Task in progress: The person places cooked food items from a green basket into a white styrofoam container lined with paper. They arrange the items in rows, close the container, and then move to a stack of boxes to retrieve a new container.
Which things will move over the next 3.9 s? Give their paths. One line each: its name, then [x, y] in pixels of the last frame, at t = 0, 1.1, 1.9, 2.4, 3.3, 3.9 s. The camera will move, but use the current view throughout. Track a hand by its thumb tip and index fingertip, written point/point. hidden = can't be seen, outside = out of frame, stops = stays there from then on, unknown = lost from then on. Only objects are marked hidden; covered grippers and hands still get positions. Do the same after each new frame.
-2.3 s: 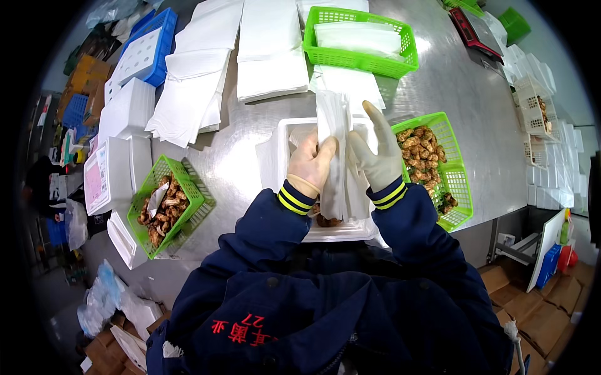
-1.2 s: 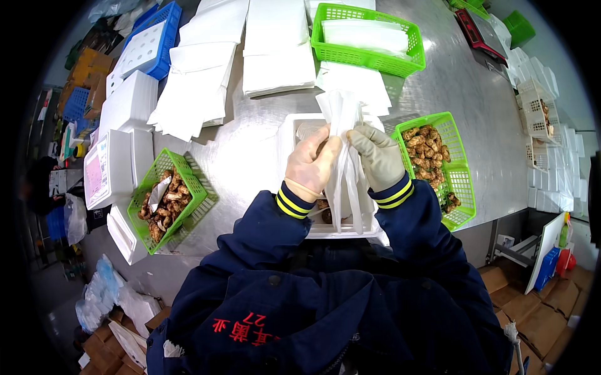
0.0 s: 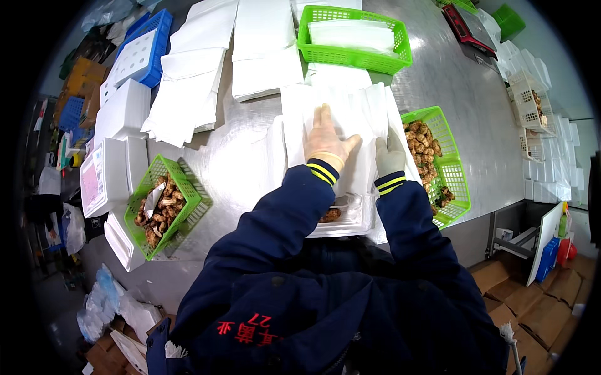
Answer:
thin white tissue sheet: [346, 136] [352, 139] [307, 155] [271, 164] [298, 176] [323, 168]
left hand: [355, 138]/[323, 105] [394, 143]/[385, 127] [193, 129]/[176, 97] [162, 153]/[143, 125] [242, 143]/[226, 119] [310, 158]/[309, 136]
right hand: [376, 137]/[388, 123] [378, 174]/[389, 143] [360, 189]/[358, 177] [339, 177]/[352, 151] [286, 209]/[288, 189] [320, 210]/[321, 188]

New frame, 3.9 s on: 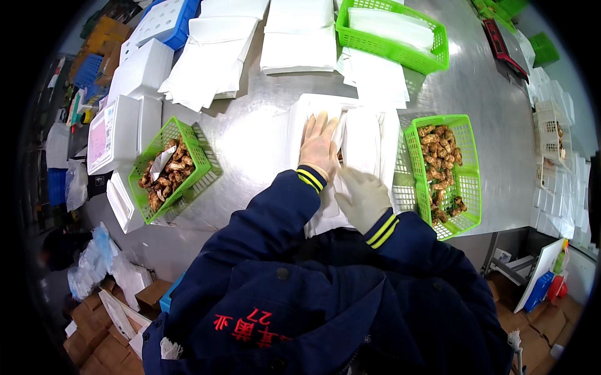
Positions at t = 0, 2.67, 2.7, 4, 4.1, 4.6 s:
thin white tissue sheet: [346, 155] [345, 196] stops
long ribbed white paper sheet: hidden [304, 2] outside [351, 81] [352, 82] [348, 92]
left hand: [333, 142]/[335, 120] [332, 117]/[327, 95] [331, 115]/[326, 94] [318, 150]/[308, 128] [316, 152]/[310, 132] [321, 172]/[328, 155]
right hand: [334, 197]/[339, 174] outside outside [399, 154]/[406, 130] [399, 163]/[403, 135] [396, 173]/[394, 156]

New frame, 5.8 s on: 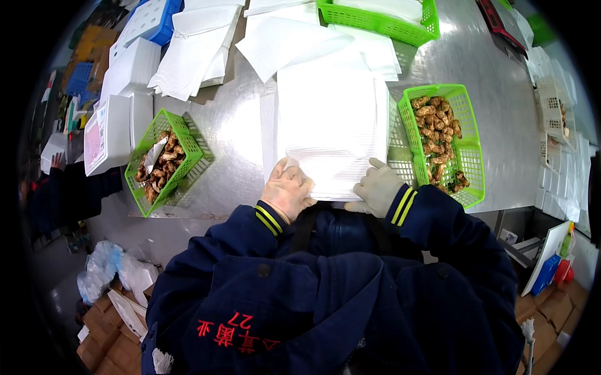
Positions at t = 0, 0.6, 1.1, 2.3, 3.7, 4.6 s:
brown mushroom: hidden hidden hidden [317, 176] [346, 176] hidden
brown mushroom: hidden hidden hidden [439, 174] hidden [347, 176]
brown mushroom: hidden hidden hidden hidden [454, 184] [366, 174]
left hand: [313, 201]/[310, 181] [329, 199]/[331, 186] [323, 200]/[327, 181] [322, 181]/[314, 171] [348, 179]/[353, 172] [338, 177]/[343, 168]
right hand: [352, 207]/[364, 191] [347, 169]/[342, 137] [374, 192]/[374, 172] [444, 181]/[442, 164] [451, 171]/[451, 166] [377, 180]/[373, 178]

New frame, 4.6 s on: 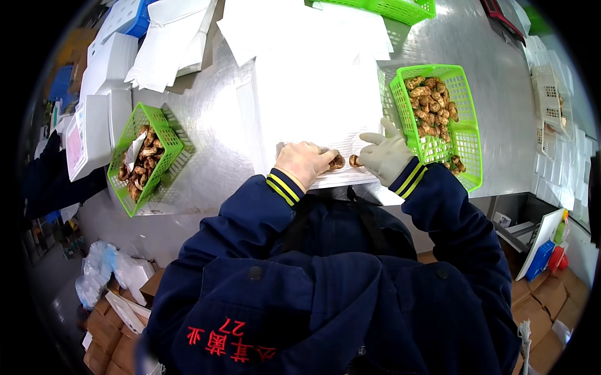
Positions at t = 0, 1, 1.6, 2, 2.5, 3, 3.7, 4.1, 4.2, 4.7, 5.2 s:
long ribbed white paper sheet: [315, 94] [315, 94] [319, 79] [322, 85] [322, 91] stops
brown mushroom: hidden hidden hidden hidden hidden hidden hidden hidden hidden [432, 167] [296, 156]
left hand: [326, 163]/[331, 153] [304, 148]/[316, 133] [295, 122]/[261, 91] [280, 126]/[283, 128] [299, 163]/[291, 140] [288, 160]/[277, 142] [307, 172]/[302, 162] [303, 169]/[308, 148] [308, 167]/[314, 146] [283, 153]/[286, 135] [280, 144]/[284, 129]
right hand: [368, 165]/[364, 163] [362, 91]/[366, 70] [370, 54]/[367, 54] [363, 135]/[365, 104] [362, 149]/[364, 140] [362, 149]/[368, 146] [341, 169]/[354, 158] [426, 176]/[432, 172] [420, 178]/[428, 173] [428, 177]/[436, 151] [308, 156]/[290, 132]

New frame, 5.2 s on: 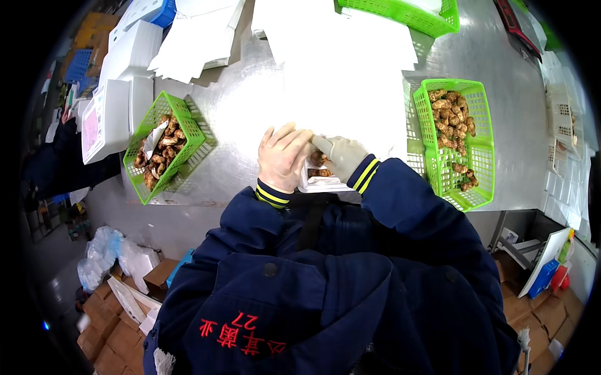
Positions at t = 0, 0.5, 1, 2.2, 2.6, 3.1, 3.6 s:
brown mushroom: hidden [460, 159] [401, 140] [355, 155] stops
brown mushroom: hidden hidden hidden hidden [454, 151] [376, 151] [373, 154]
left hand: [305, 146]/[310, 131] [319, 160]/[326, 148] [319, 160]/[327, 144] [333, 149]/[341, 136] [338, 155]/[346, 142] [340, 157]/[351, 147] [341, 157]/[352, 146]
right hand: [331, 159]/[315, 134] [469, 161]/[470, 145] [399, 151]/[394, 132] [425, 182]/[433, 174] [447, 159]/[453, 145] [384, 159]/[378, 152] [385, 153]/[377, 141]

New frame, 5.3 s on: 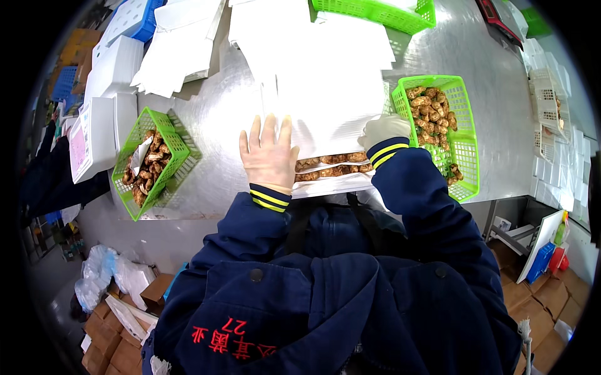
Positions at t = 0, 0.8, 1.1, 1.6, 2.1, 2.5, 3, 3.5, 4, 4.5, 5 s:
brown mushroom: hidden hidden hidden hidden [449, 156] [295, 152] [313, 149] [308, 150] hidden hidden hidden
brown mushroom: hidden hidden hidden hidden hidden hidden [423, 140] [382, 135] [339, 145] stops
brown mushroom: hidden hidden hidden hidden hidden hidden hidden hidden hidden [426, 136] [358, 146]
left hand: [297, 147]/[292, 125] [334, 161]/[342, 148] [319, 161]/[322, 147] [301, 167]/[306, 151] [286, 146]/[289, 123] [280, 141]/[285, 125] [300, 157]/[315, 142] [297, 153]/[309, 142] [316, 152]/[330, 136] [329, 142]/[340, 128] [323, 147]/[338, 130]
right hand: [364, 137]/[377, 133] [329, 49]/[331, 24] [358, 113]/[350, 90] [372, 158]/[366, 142] [445, 159]/[448, 153] [303, 155]/[297, 140] [431, 150]/[428, 132] [386, 144]/[393, 126] [450, 132]/[452, 123] [423, 142]/[424, 125] [370, 148]/[359, 135]

